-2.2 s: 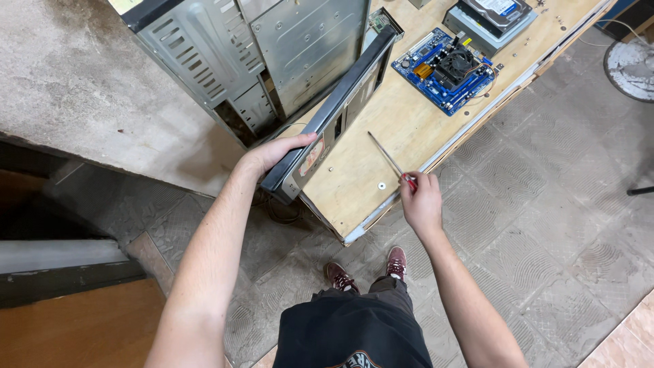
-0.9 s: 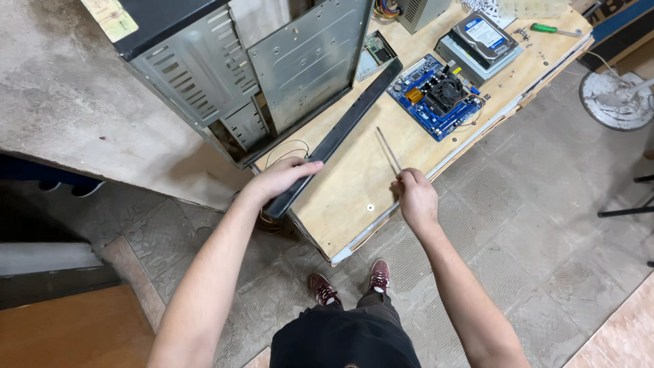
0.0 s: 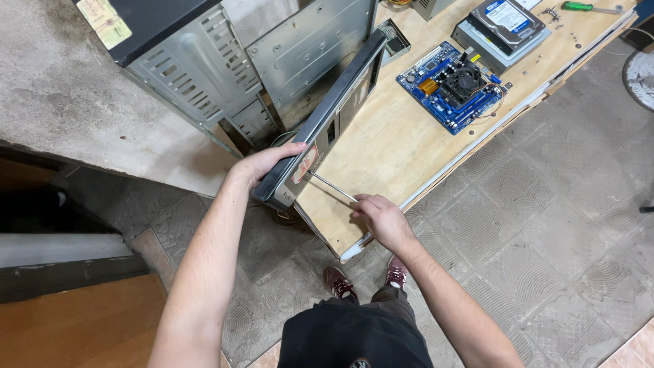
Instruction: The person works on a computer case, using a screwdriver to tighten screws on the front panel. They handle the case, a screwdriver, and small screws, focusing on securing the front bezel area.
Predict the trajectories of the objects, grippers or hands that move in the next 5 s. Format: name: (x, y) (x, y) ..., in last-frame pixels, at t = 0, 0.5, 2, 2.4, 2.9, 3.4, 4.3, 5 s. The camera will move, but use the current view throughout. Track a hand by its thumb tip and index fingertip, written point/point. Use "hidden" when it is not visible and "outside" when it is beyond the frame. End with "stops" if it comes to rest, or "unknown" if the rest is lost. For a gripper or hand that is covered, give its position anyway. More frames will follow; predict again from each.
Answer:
black computer front panel: (327, 119) (326, 119) (336, 155) (333, 153) (334, 152) (337, 154) (341, 154) (343, 151)
red-handled screwdriver: (347, 195) (350, 198) (448, 133) stops
left hand: (314, 149)/(306, 169) (312, 149)/(306, 163) (305, 187)/(299, 176) (304, 181)/(301, 178) (300, 179)/(297, 176) (303, 175)/(303, 174) (300, 179)/(302, 174) (302, 174)/(303, 167)
right hand: (355, 210)/(354, 209) (353, 218)/(355, 214) (327, 183)/(331, 180) stops

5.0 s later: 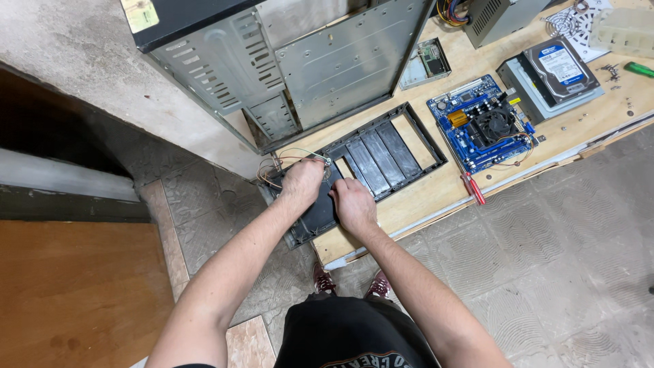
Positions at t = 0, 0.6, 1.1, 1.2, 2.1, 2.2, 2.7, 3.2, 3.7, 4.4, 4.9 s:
small gray push switch: hidden hidden (339, 193) (343, 190) (366, 208) (367, 209) (368, 214) (372, 217) (373, 221) (376, 224) (375, 232)
small metallic button cap: hidden hidden (349, 189) (350, 189) (374, 209) (375, 210) (374, 216) (377, 217) (380, 220) (382, 220) (385, 233)
left hand: (310, 176)/(313, 170) (318, 195)/(320, 185) (337, 198)/(336, 188) (342, 195)/(343, 185) (366, 208)/(369, 202) (366, 209)/(368, 204) (364, 214)/(371, 209) (367, 218)/(374, 213) (370, 221)/(378, 214) (369, 223)/(374, 227) (370, 233)/(372, 238)
right hand: (329, 192)/(336, 191) (329, 193)/(336, 191) (349, 190)/(350, 182) (353, 195)/(352, 185) (372, 215)/(377, 207) (373, 216)/(380, 206) (369, 219)/(375, 215) (375, 219)/(378, 214) (381, 217)/(384, 210) (379, 223)/(386, 217) (381, 234)/(388, 228)

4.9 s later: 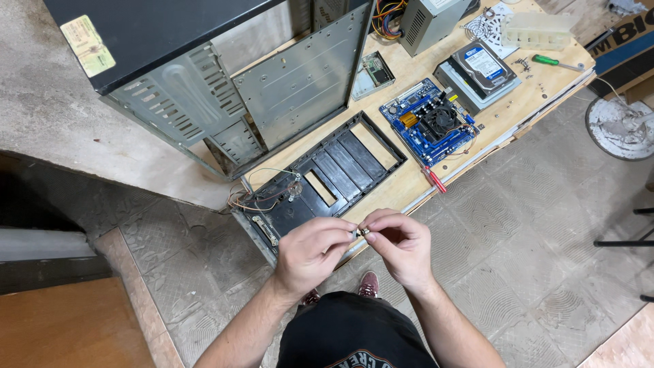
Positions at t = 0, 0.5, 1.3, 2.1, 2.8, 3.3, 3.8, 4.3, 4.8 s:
left hand: (352, 233)/(355, 238) (358, 243)/(347, 239) (350, 232)/(355, 235) (352, 237)/(355, 238) (351, 239)/(355, 240) (352, 236)/(356, 242) (356, 243)/(357, 240) (354, 243)/(356, 243) (358, 248)/(354, 246)
right hand: (361, 234)/(367, 227) (359, 247)/(365, 243) (361, 232)/(365, 228) (360, 240)/(364, 235) (361, 240)/(365, 237) (360, 239)/(365, 236) (364, 238)/(367, 231) (364, 241)/(365, 234) (363, 245)/(363, 238)

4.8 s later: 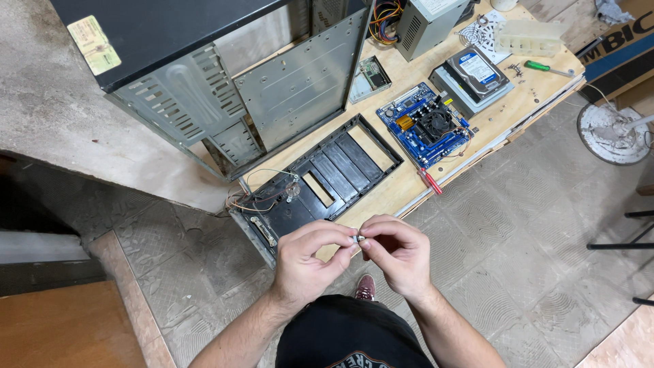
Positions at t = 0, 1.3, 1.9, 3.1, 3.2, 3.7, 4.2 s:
left hand: (356, 244)/(352, 243) (357, 245)/(352, 238) (352, 245)/(348, 231) (357, 241)/(355, 229) (351, 240)/(350, 220) (355, 244)/(356, 232) (354, 244)/(356, 237)

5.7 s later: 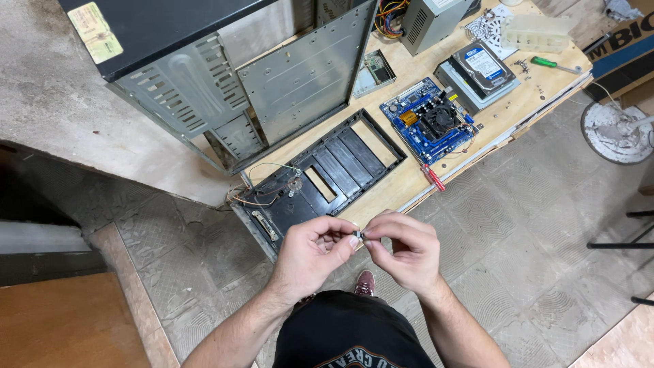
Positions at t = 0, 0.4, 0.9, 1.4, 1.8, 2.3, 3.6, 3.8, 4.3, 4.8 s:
small gray push switch: (357, 234) (356, 235) (364, 242) (369, 251) (371, 255) (364, 245) (360, 240) (360, 242) (323, 234) hidden
small metallic button cap: (364, 237) (362, 237) (379, 243) (381, 248) (381, 251) (374, 246) (369, 242) (369, 242) (358, 221) hidden
left hand: (355, 241)/(354, 228) (354, 239)/(355, 228) (361, 249)/(365, 236) (364, 256)/(370, 244) (366, 260)/(372, 247) (360, 250)/(363, 238) (356, 245)/(356, 235) (356, 246)/(356, 237) (322, 238)/(322, 229) (308, 234)/(305, 224)
right hand: (363, 238)/(366, 238) (361, 239)/(365, 238) (381, 244)/(377, 237) (379, 249)/(376, 246) (383, 251)/(376, 248) (376, 244)/(371, 243) (370, 245)/(373, 242) (369, 242)/(371, 239) (360, 222)/(359, 219) (340, 213)/(336, 205)

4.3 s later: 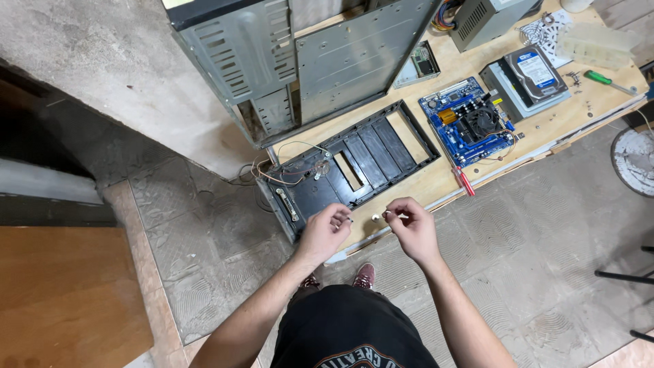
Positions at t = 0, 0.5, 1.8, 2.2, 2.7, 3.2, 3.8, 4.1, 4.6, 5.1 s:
black computer front panel: (347, 170) (348, 168) (354, 168) (357, 167) (376, 176) (370, 155) (361, 140) (361, 140) (355, 142) (346, 140)
small metallic button cap: (387, 212) hidden hidden hidden hidden (374, 189) (335, 191) (333, 187) (319, 183) (318, 181)
left hand: (347, 224)/(348, 215) (332, 218)/(330, 208) (303, 172)/(304, 173) (342, 221)/(327, 201) (337, 228)/(331, 220) (317, 199)/(310, 149) (305, 178)/(291, 126) (306, 176)/(290, 125) (302, 179)/(288, 129) (300, 181)/(287, 131)
right hand: (389, 213)/(389, 210) (367, 202)/(364, 193) (364, 190)/(363, 188) (364, 189)/(362, 185) (383, 185)/(381, 179) (378, 190)/(373, 184) (335, 193)/(334, 186) (332, 190)/(333, 182) (319, 182)/(321, 177) (317, 181)/(325, 179)

